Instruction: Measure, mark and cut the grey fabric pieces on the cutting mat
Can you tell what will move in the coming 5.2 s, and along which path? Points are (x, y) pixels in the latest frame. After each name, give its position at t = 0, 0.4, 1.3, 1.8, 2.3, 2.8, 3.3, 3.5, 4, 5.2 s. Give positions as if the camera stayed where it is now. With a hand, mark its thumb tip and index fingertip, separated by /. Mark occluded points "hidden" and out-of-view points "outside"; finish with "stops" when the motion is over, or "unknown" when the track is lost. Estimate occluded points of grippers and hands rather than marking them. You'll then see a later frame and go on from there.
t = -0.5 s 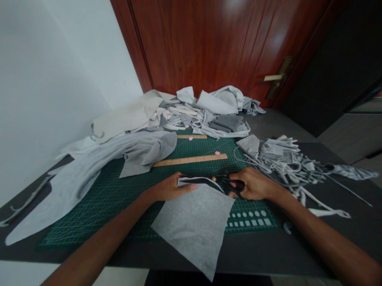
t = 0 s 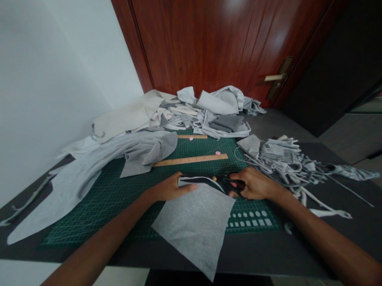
black tailor scissors: (216, 180) (216, 179) (216, 179) (216, 179) (215, 180) (214, 180) (214, 179) (214, 179) (214, 178) (236, 147)
square grey fabric piece: (196, 222) (197, 222) (196, 223) (197, 223) (197, 224) (196, 226) (196, 225) (196, 225) (196, 225) (195, 200)
right hand: (228, 193)/(238, 190) (228, 192)/(237, 191) (229, 190)/(236, 192) (228, 196)/(238, 192) (228, 196)/(237, 193) (226, 196)/(237, 193) (226, 195)/(237, 193) (226, 194)/(236, 193) (225, 194)/(236, 193) (236, 164)/(246, 167)

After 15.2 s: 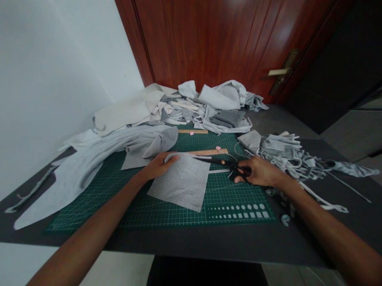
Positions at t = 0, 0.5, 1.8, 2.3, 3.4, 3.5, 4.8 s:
left hand: (179, 157)/(183, 159) (182, 160)/(185, 158) (182, 160)/(186, 159) (184, 163)/(185, 163) stops

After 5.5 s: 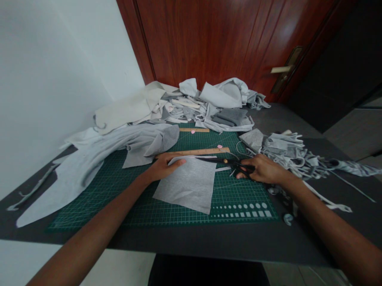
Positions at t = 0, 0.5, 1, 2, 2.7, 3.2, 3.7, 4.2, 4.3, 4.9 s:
left hand: (186, 162)/(188, 160) (186, 162)/(189, 162) (187, 163)/(189, 163) (189, 165)/(193, 166) (189, 166)/(192, 167) (189, 166)/(193, 166) (190, 165)/(192, 166) stops
right hand: (237, 175)/(247, 175) (237, 178)/(249, 176) (236, 181)/(248, 177) (234, 184)/(243, 178) (234, 183)/(244, 178) (234, 182)/(244, 178) (234, 181)/(244, 178) (236, 177)/(245, 178) (238, 174)/(245, 178) (242, 176)/(245, 179)

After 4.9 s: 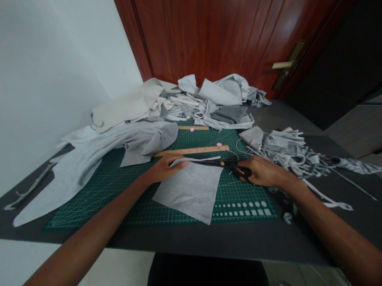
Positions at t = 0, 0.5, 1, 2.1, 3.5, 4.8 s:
left hand: (188, 164)/(189, 167) (188, 165)/(191, 166) (188, 165)/(190, 165) (188, 165)/(185, 170) (188, 166)/(182, 171) (188, 166)/(182, 172)
right hand: (241, 174)/(244, 177) (242, 174)/(246, 178) (242, 175)/(247, 179) (233, 180)/(243, 178) stops

